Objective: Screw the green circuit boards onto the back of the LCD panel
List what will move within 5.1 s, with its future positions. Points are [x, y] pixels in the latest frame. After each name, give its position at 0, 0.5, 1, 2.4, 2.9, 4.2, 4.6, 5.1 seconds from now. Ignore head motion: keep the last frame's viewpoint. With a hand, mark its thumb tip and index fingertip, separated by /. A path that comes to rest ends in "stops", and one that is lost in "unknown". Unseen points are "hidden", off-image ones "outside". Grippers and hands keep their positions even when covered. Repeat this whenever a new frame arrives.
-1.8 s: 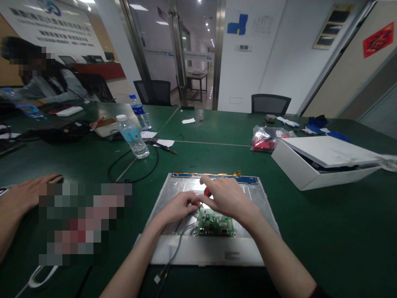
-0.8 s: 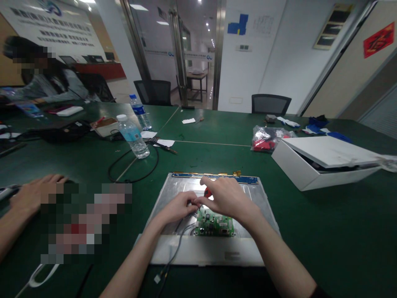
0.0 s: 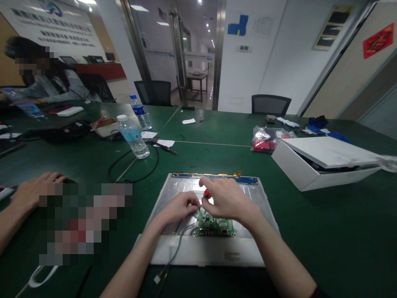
right hand: [203, 199]/[200, 187] [202, 199]/[203, 189] [200, 197]/[203, 187] [202, 195]/[204, 186] [201, 198]/[201, 187] [199, 191]/[204, 186] [197, 195]/[201, 187] [197, 193]/[202, 187]

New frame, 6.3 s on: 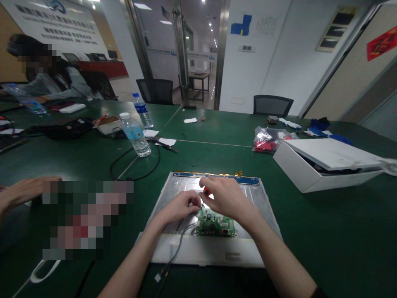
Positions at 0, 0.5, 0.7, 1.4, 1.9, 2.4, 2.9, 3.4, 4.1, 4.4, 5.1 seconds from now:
red-handled screwdriver: [206, 192] [206, 192] [206, 192] [206, 192] [207, 192] [207, 191] [207, 192] [211, 188] [212, 188] [213, 187] [212, 193]
left hand: [197, 209]/[199, 209] [199, 209]/[200, 209] [198, 209]/[200, 210] [197, 209]/[200, 212] [197, 210]/[201, 212] [197, 210]/[202, 211] [197, 210]/[200, 211] [195, 204]/[196, 205] [189, 215]/[191, 220] [191, 225]/[193, 228] [195, 233]/[198, 236]
right hand: [203, 194]/[203, 192] [204, 194]/[203, 191] [204, 194]/[202, 191] [203, 193]/[200, 187] [204, 196]/[202, 188] [201, 194]/[204, 185] [205, 193]/[202, 186] [207, 190]/[208, 183] [208, 190]/[209, 181] [209, 189]/[210, 182] [205, 199]/[204, 189]

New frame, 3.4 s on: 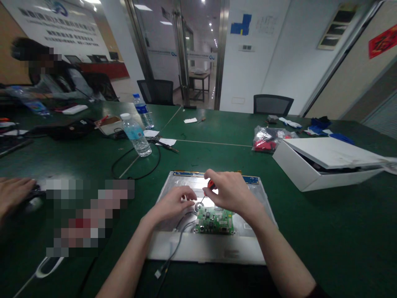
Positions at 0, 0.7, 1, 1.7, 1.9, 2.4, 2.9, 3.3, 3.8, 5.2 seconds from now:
red-handled screwdriver: [210, 187] [210, 187] [211, 186] [210, 192] [209, 197] [203, 205] [200, 206] [197, 209] [197, 213] [200, 215]
left hand: [194, 203]/[195, 204] [188, 214]/[190, 219] [190, 223]/[193, 227] [194, 231]/[197, 234] stops
right hand: [206, 189]/[206, 182] [207, 189]/[207, 180] [207, 188]/[208, 181] [203, 198]/[202, 188] [203, 204]/[200, 195] [200, 211]/[193, 202] [199, 211]/[192, 203] [194, 215]/[195, 208] [198, 219]/[196, 214] [193, 221]/[199, 214]

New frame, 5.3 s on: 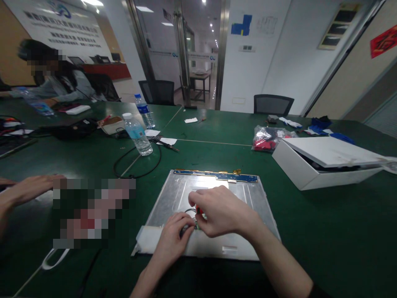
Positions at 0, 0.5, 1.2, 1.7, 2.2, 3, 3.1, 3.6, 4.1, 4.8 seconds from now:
right hand: [197, 218]/[196, 210] [199, 216]/[195, 205] [193, 210]/[195, 201] [196, 209]/[195, 201] [197, 211]/[195, 202] [200, 215]/[194, 204] [201, 214]/[193, 205] [200, 215]/[193, 206] [200, 215]/[193, 206] [196, 214]/[195, 206]

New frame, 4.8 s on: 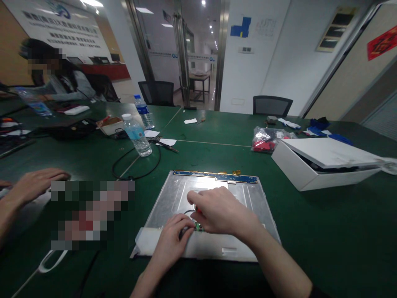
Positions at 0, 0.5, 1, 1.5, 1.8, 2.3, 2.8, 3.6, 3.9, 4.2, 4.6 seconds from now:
red-handled screwdriver: [197, 209] hidden hidden hidden hidden hidden hidden [197, 218] [197, 210] stops
right hand: [195, 215]/[195, 207] [196, 220]/[189, 210] [193, 224]/[189, 217] [193, 221]/[190, 213] [193, 222]/[193, 212] [194, 222]/[189, 210] [195, 222]/[189, 210] [194, 223]/[188, 210] [193, 215]/[194, 205] [195, 215]/[191, 204] [196, 217]/[192, 207]

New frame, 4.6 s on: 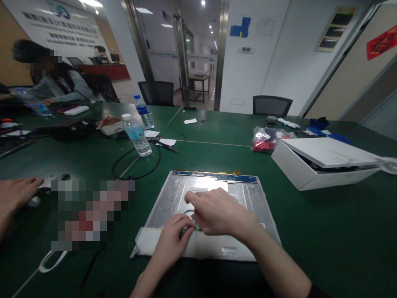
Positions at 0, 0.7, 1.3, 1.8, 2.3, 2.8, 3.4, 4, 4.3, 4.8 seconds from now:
right hand: [196, 217]/[192, 206] [187, 219]/[191, 206] [188, 217]/[192, 205] [190, 217]/[190, 204] [186, 217]/[192, 207] [190, 219]/[191, 205] [182, 212]/[194, 202] [188, 210]/[193, 202] [185, 218]/[193, 204] [184, 215]/[194, 204]

